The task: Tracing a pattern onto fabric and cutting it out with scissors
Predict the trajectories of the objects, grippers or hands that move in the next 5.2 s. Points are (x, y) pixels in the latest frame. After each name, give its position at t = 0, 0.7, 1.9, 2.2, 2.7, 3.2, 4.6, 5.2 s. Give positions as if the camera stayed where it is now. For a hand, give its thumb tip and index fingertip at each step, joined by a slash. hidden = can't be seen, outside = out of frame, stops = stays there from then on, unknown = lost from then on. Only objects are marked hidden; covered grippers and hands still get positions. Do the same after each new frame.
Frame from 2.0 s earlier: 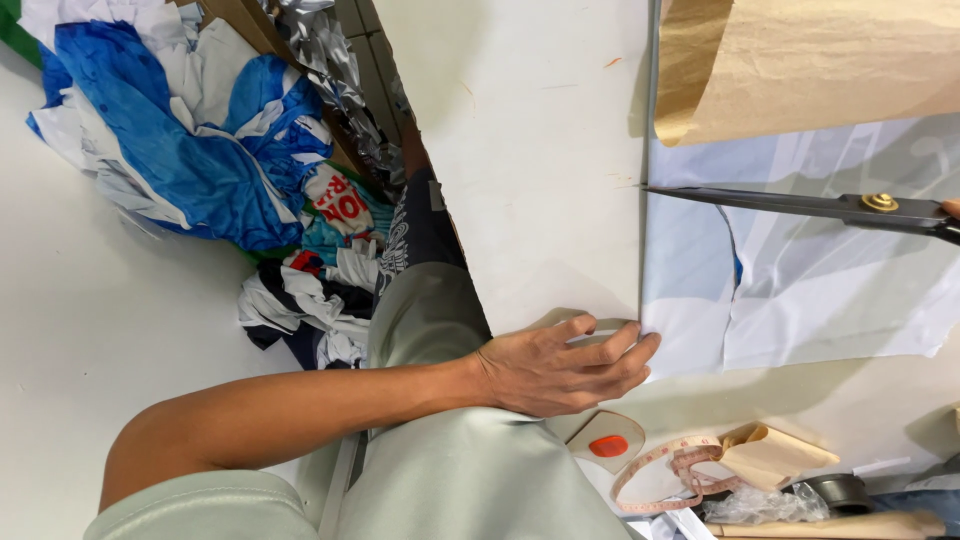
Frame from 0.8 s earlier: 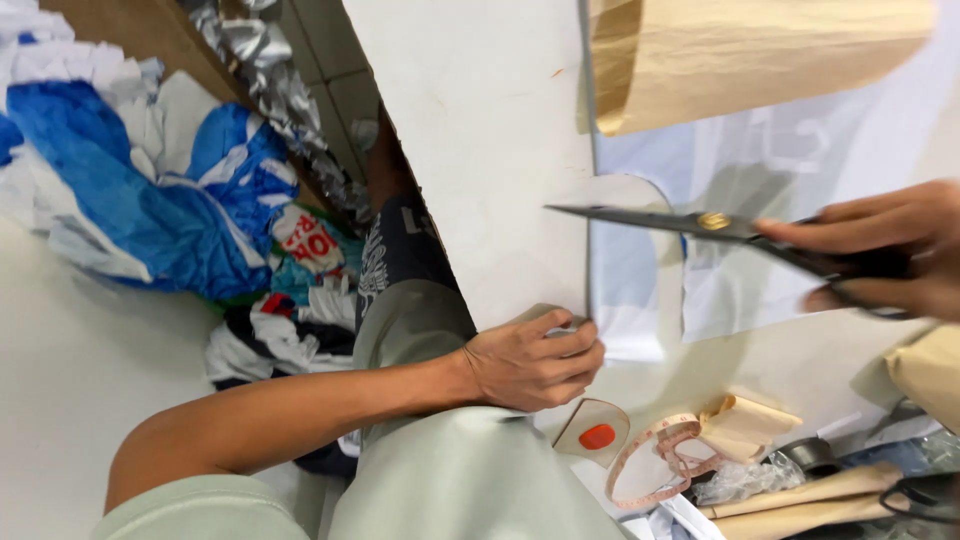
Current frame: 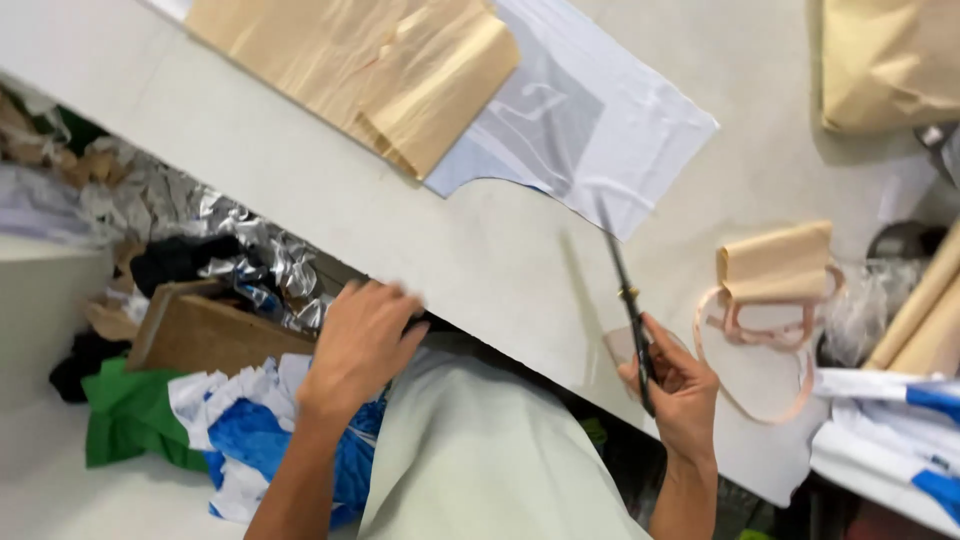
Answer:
black tailor's scissors: (629, 300) (697, 362) (612, 312) (589, 319) (559, 316) (550, 307) (544, 285) (546, 274)
brown paper shirt pattern: (367, 60) (367, 60) (411, 64) stops
left hand: (426, 324)/(408, 326) (634, 211)/(641, 131) (531, 164)/(546, 147) (557, 181)/(568, 142) (565, 192)/(575, 142) (568, 189)/(579, 137) (567, 171)/(585, 133) (568, 170)/(586, 132)
right hand: (620, 368)/(649, 316) (655, 406)/(695, 386) (574, 360)/(614, 333) (553, 368)/(592, 340) (529, 371)/(565, 337) (532, 357)/(553, 323) (514, 332)/(543, 304) (515, 325)/(547, 293)

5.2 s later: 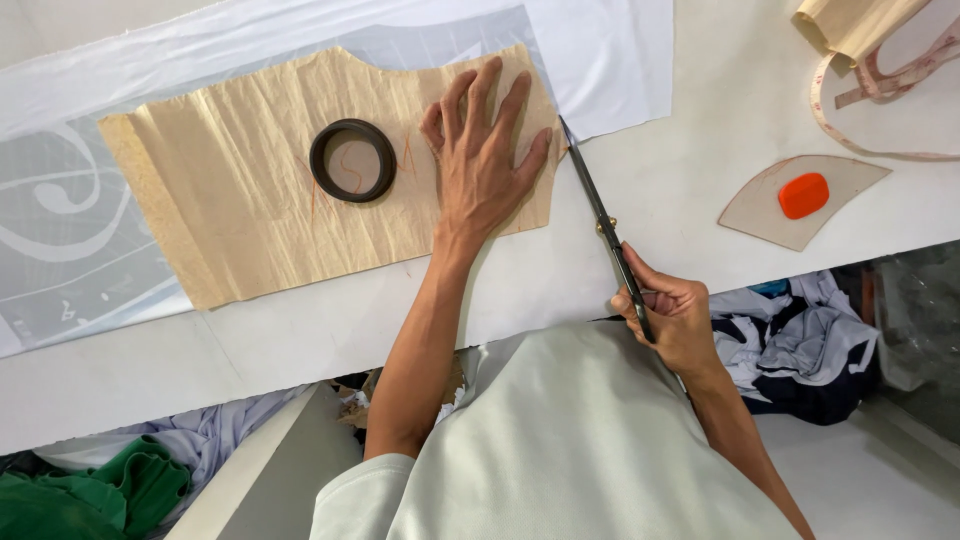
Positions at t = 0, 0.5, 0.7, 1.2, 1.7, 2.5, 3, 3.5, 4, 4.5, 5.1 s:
black tailor's scissors: (607, 229) (602, 216) (597, 204) (590, 189) (581, 176) (570, 144) (563, 125) (555, 104) (549, 85) (542, 64) (604, 46)
left hand: (544, 130)/(528, 82) (544, 129)/(530, 80) (543, 128)/(528, 79) (543, 127)/(528, 75) (545, 128)/(525, 73) (546, 128)/(514, 67) (519, 136)/(513, 68) (514, 139)/(514, 68) (515, 139)/(511, 67) (517, 137)/(511, 67) (526, 139)/(526, 76)
right hand: (617, 302)/(624, 245) (606, 287)/(615, 231) (602, 276)/(612, 222) (602, 265)/(607, 208) (590, 252)/(600, 196) (578, 218)/(586, 168) (565, 196)/(576, 149) (554, 180)/(570, 128) (546, 159)/(561, 107) (538, 138)/(550, 84) (586, 131)/(612, 66)

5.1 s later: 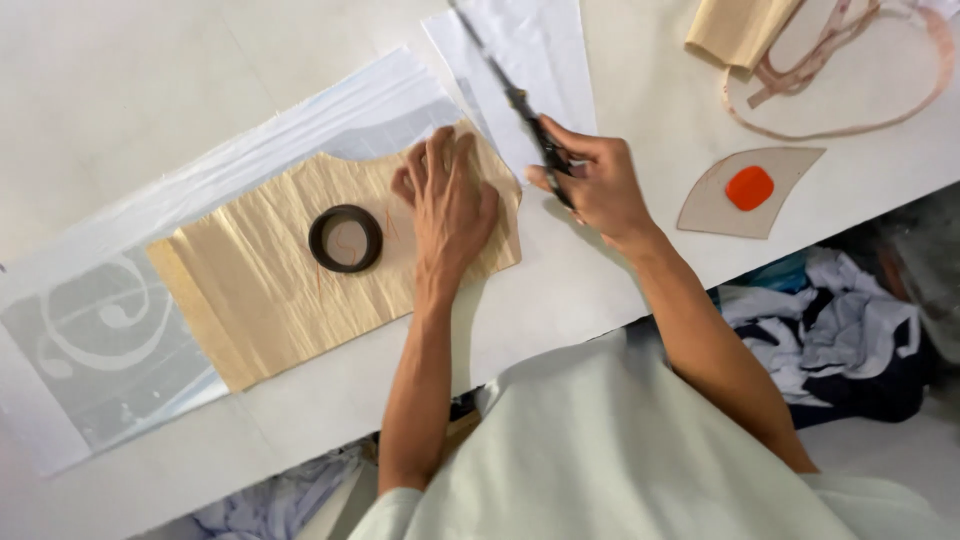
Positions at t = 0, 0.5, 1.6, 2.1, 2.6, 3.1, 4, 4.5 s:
black tailor's scissors: (521, 105) (655, 79) (562, 98) (540, 90) (532, 89) (535, 96) (530, 96) (545, 92)
white fabric offcut: (533, 67) (602, 102) hidden hidden hidden hidden hidden hidden
left hand: (484, 190)/(470, 141) (579, 105)/(583, 114) (296, 428)/(317, 441) (292, 412)/(324, 428) (308, 411)/(334, 418) (305, 415)/(334, 422) (302, 413)/(332, 421) (292, 419)/(322, 422)
right hand: (524, 173)/(534, 118) (664, 172)/(680, 95) (559, 162)/(577, 92) (547, 161)/(558, 93) (547, 161)/(552, 95) (554, 160)/(553, 100) (546, 160)/(555, 90) (574, 147)/(557, 95)

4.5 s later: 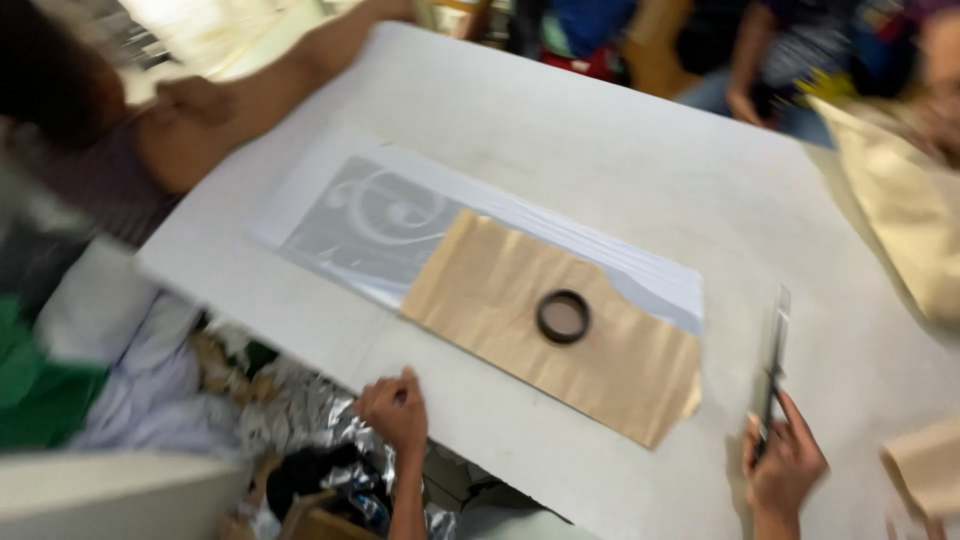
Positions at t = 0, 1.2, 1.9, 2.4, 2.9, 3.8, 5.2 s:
black tailor's scissors: (774, 375) (774, 376) (767, 372) (766, 368) (760, 369) (787, 376) (801, 399)
left hand: (400, 368)/(407, 392) (368, 59)/(341, 68) (380, 355)/(376, 349) (386, 356)/(381, 350) (383, 357)/(378, 352) (382, 357)/(379, 350) (401, 354)/(401, 351)
right hand: (764, 422)/(779, 384) (735, 413)/(778, 390) (740, 408)/(774, 386) (741, 407)/(773, 384) (733, 408)/(765, 385) (749, 410)/(790, 389) (841, 457)/(818, 411)

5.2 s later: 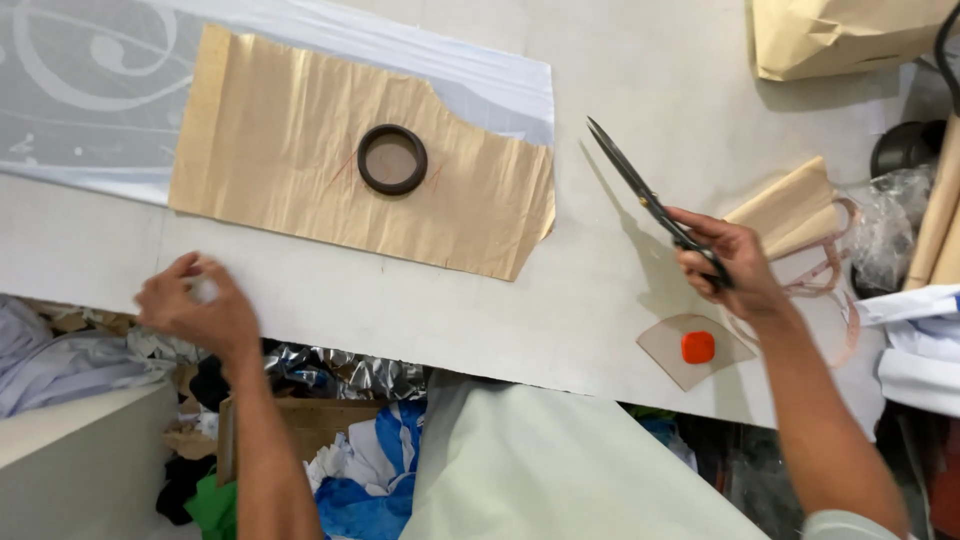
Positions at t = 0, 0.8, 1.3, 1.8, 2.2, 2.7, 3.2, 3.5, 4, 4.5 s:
black tailor's scissors: (651, 202) (655, 185) (638, 165) (628, 157) (633, 160) (617, 157) (610, 160) (606, 163) (592, 165) (578, 161)
left hand: (197, 262)/(194, 259) (531, 184)/(496, 140) (530, 181)/(495, 137) (531, 179)/(494, 137) (530, 181)/(492, 137) (530, 182)/(490, 142) (530, 184)/(489, 142) (529, 183)/(488, 141) (532, 184)/(485, 138) (504, 173)/(482, 134)
right hand: (683, 253)/(667, 211) (708, 223)/(675, 188) (696, 190)/(657, 166) (689, 184)/(649, 156) (692, 186)/(654, 159) (675, 185)/(637, 159) (664, 189)/(628, 163) (661, 197)/(624, 167) (642, 199)/(611, 167) (625, 200)/(598, 164)

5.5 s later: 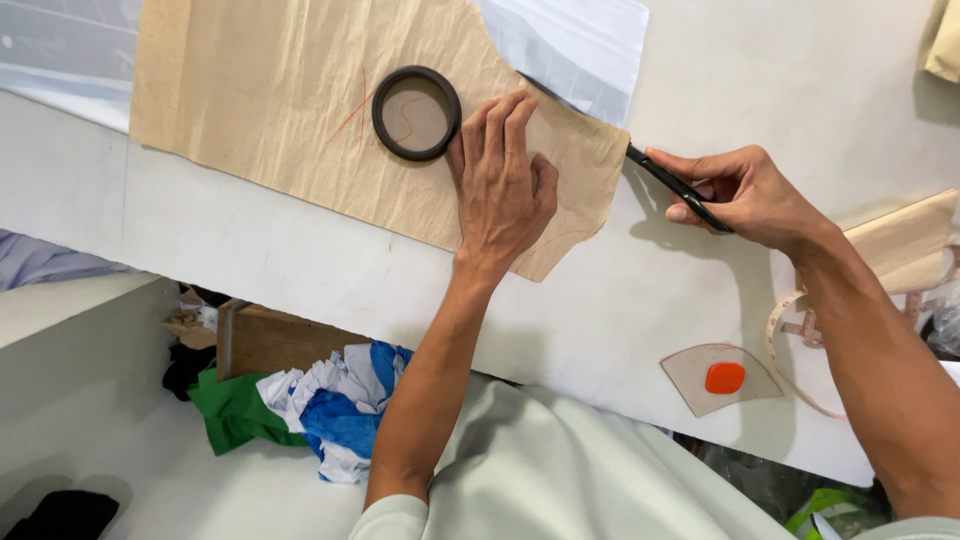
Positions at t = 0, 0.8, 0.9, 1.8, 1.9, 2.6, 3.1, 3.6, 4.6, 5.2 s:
black tailor's scissors: (638, 156) (621, 160) (618, 162) (600, 157) (601, 155) (589, 156) (575, 153) (562, 151) (533, 149) (519, 139)
left hand: (533, 163)/(534, 104) (471, 89)/(459, 82) (478, 96)/(464, 74) (482, 110)/(478, 54) (484, 110)/(477, 57) (486, 118)/(474, 60) (488, 112)/(475, 57) (489, 116)/(478, 52) (481, 91)/(470, 37) (489, 88)/(471, 35)
right hand: (668, 214)/(647, 159) (655, 241)/(641, 173) (647, 245)/(638, 175) (626, 237)/(616, 164) (637, 230)/(618, 164) (612, 234)/(605, 164) (600, 233)/(587, 165) (562, 233)/(568, 171) (516, 230)/(535, 172) (494, 216)/(518, 157)

